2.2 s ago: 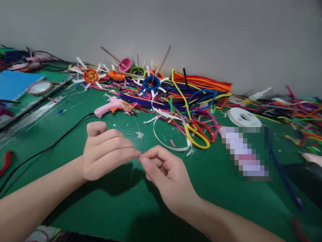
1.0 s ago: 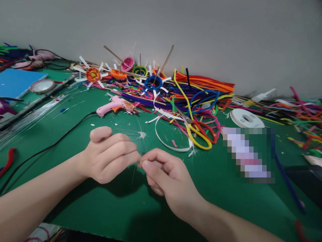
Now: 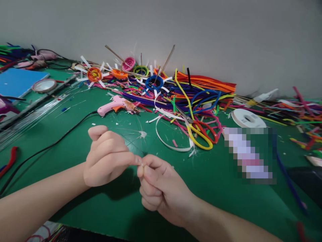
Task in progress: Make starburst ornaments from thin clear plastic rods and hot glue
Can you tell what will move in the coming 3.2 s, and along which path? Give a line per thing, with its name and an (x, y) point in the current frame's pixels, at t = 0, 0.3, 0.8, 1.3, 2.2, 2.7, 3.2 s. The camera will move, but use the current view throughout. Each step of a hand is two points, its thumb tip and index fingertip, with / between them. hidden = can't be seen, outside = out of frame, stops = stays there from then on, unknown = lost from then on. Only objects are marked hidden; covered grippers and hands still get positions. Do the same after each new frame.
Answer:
short clear plastic rod: hidden hidden hidden hidden (148, 152) (144, 149) (142, 136)
left hand: (137, 150)/(136, 160) (139, 150)/(140, 156) (141, 147)/(141, 152) (147, 151)/(144, 152) (147, 152)/(147, 149) (140, 143)/(142, 145) (127, 128)/(130, 131)
right hand: (144, 164)/(142, 174) (144, 161)/(141, 168) (146, 156)/(145, 162) (149, 155)/(145, 159) (151, 156)/(147, 160) (147, 156)/(142, 159) (157, 144)/(151, 143)

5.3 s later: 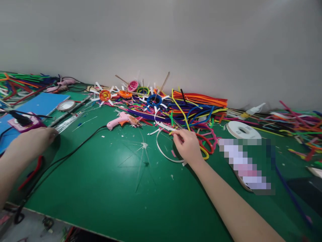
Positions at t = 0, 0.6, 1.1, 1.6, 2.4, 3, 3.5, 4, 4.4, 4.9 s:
red and yellow scissors: (196, 139) (196, 139) (196, 139) (196, 139) (196, 139) (190, 138) (191, 139) (195, 134) (185, 142) (180, 146)
long clear plastic rod: hidden hidden (92, 117) (151, 132) (151, 123) (152, 128) (152, 127) (156, 103) (156, 108) (157, 104)
right hand: (175, 134)/(171, 136) (175, 135)/(171, 135) (176, 134)/(172, 134) (168, 141)/(164, 134) (194, 138)/(201, 127) (195, 142)/(195, 138) (195, 144)/(199, 137) (193, 139)/(199, 133) (176, 146)/(183, 139) (170, 154)/(175, 148)

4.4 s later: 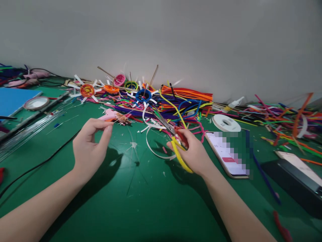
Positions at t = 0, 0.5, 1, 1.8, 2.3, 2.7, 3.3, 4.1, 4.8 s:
red and yellow scissors: (175, 137) (170, 142) (167, 144) (172, 146) (171, 147) (170, 148) (172, 146) (171, 147) (170, 148)
long clear plastic rod: (143, 102) (145, 98) (142, 131) (134, 130) (134, 133) (134, 134) (132, 131) (132, 131) (134, 133)
left hand: (110, 127)/(112, 127) (108, 130)/(113, 127) (123, 138)/(128, 138) (100, 132)/(117, 124) (115, 134)/(118, 140) (117, 135)/(119, 141) (101, 131)/(119, 128) (103, 131)/(117, 128) (117, 134)/(120, 132)
right hand: (166, 142)/(173, 134) (160, 151)/(165, 144) (157, 152)/(162, 148) (157, 150)/(166, 150) (157, 151)/(163, 147) (155, 151)/(158, 143) (157, 146)/(162, 146) (157, 148)/(165, 148) (156, 150)/(163, 148)

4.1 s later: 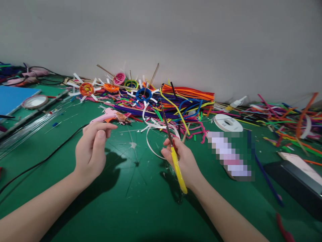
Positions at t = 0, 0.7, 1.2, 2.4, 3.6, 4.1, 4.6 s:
red and yellow scissors: (172, 147) (171, 149) (171, 150) (172, 149) (187, 148) (179, 135) (172, 137)
long clear plastic rod: (132, 131) (134, 133) (134, 134) (136, 133) (145, 140) (136, 133) (136, 136)
left hand: (102, 130)/(116, 128) (117, 134)/(120, 132) (119, 133)/(119, 138) (120, 136)/(124, 136) (128, 144)/(132, 147) (122, 136)/(125, 138) (125, 137)/(126, 139)
right hand: (158, 148)/(166, 148) (157, 150)/(164, 148) (156, 154)/(161, 145) (158, 151)/(163, 149) (178, 155)/(193, 166) (176, 141)/(181, 138) (177, 141)/(182, 129)

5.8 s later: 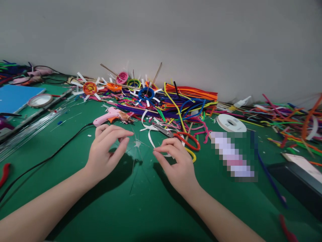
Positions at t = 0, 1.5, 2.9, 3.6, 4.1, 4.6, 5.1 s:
left hand: (126, 137)/(132, 136) (127, 139)/(132, 140) (133, 146)/(138, 139) (133, 145)/(139, 140) (130, 145)/(135, 138) (132, 146)/(140, 139) (130, 148)/(140, 144)
right hand: (157, 150)/(155, 152) (151, 158)/(150, 162) (168, 144)/(166, 146) (152, 152)/(148, 146) (132, 148)/(132, 148) (136, 150)/(135, 154) (135, 153)/(134, 157)

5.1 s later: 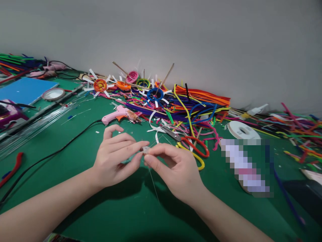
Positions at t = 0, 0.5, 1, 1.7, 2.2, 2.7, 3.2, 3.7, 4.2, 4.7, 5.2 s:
clear plastic rod starburst: (146, 149) (150, 149) (149, 152) (151, 143) (144, 151) (148, 145) (149, 151) (146, 155) (146, 159) (143, 163) (143, 165)
left hand: (140, 149)/(151, 146) (135, 149)/(146, 137) (136, 148)/(144, 152) (136, 145)/(142, 141) (137, 139)/(140, 142) (140, 143)/(143, 144) (142, 150)/(144, 153) (142, 154)/(144, 158) (140, 155)/(145, 157) (141, 160)/(139, 164) (143, 161)/(138, 162)
right hand: (145, 156)/(145, 159) (151, 154)/(148, 153) (153, 156)/(146, 156) (154, 148)/(150, 149) (149, 155)/(144, 157) (151, 150)/(149, 150) (155, 153)/(148, 157) (149, 157)/(149, 161) (147, 161)/(147, 164) (147, 166)/(147, 176) (147, 167)/(148, 176)

